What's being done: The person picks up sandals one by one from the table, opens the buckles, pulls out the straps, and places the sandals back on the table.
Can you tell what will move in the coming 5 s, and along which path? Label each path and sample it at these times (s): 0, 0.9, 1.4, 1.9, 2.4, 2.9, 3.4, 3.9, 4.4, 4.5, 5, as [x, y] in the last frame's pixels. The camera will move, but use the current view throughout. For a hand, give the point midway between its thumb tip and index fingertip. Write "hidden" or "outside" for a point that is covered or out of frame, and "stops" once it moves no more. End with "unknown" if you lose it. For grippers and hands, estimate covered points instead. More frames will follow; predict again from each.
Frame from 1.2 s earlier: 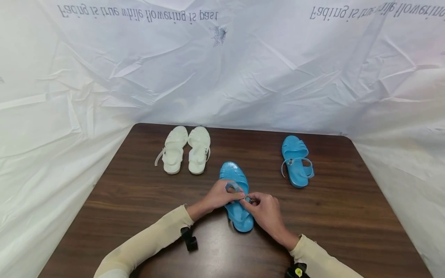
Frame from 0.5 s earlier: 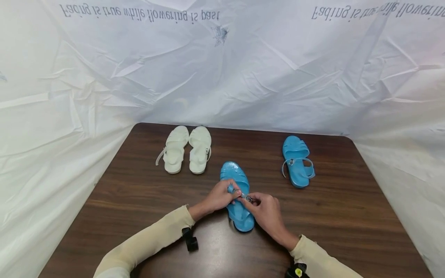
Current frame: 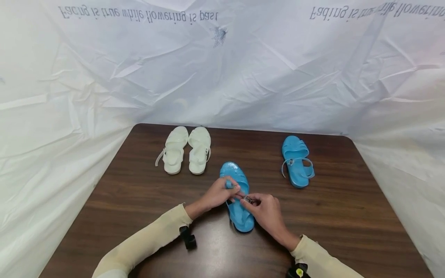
blue plastic sandal: [237, 197] [236, 197] [237, 196] [237, 197] [237, 196] [238, 197] [242, 194] [252, 182] [270, 166] [275, 164] [295, 155]
left hand: [240, 188] [246, 189] [236, 191] [231, 203] [235, 204] [236, 203] [241, 202] [250, 190] [266, 172] [272, 171] [292, 160]
right hand: [244, 200] [250, 197] [264, 208] [258, 205] [246, 209] [254, 207] [256, 204] [267, 192] [288, 178] [293, 176] [313, 164]

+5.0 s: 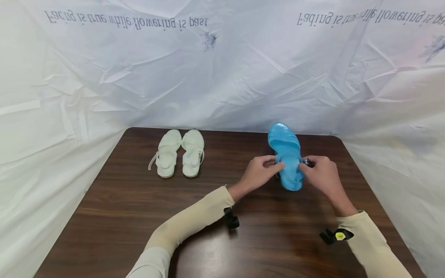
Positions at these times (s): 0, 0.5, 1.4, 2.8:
blue plastic sandal: [288, 156] [305, 153] [319, 158] [314, 161]
left hand: [285, 161] [303, 156] [288, 156] [288, 163]
right hand: [305, 164] [322, 160] [339, 168] [330, 166]

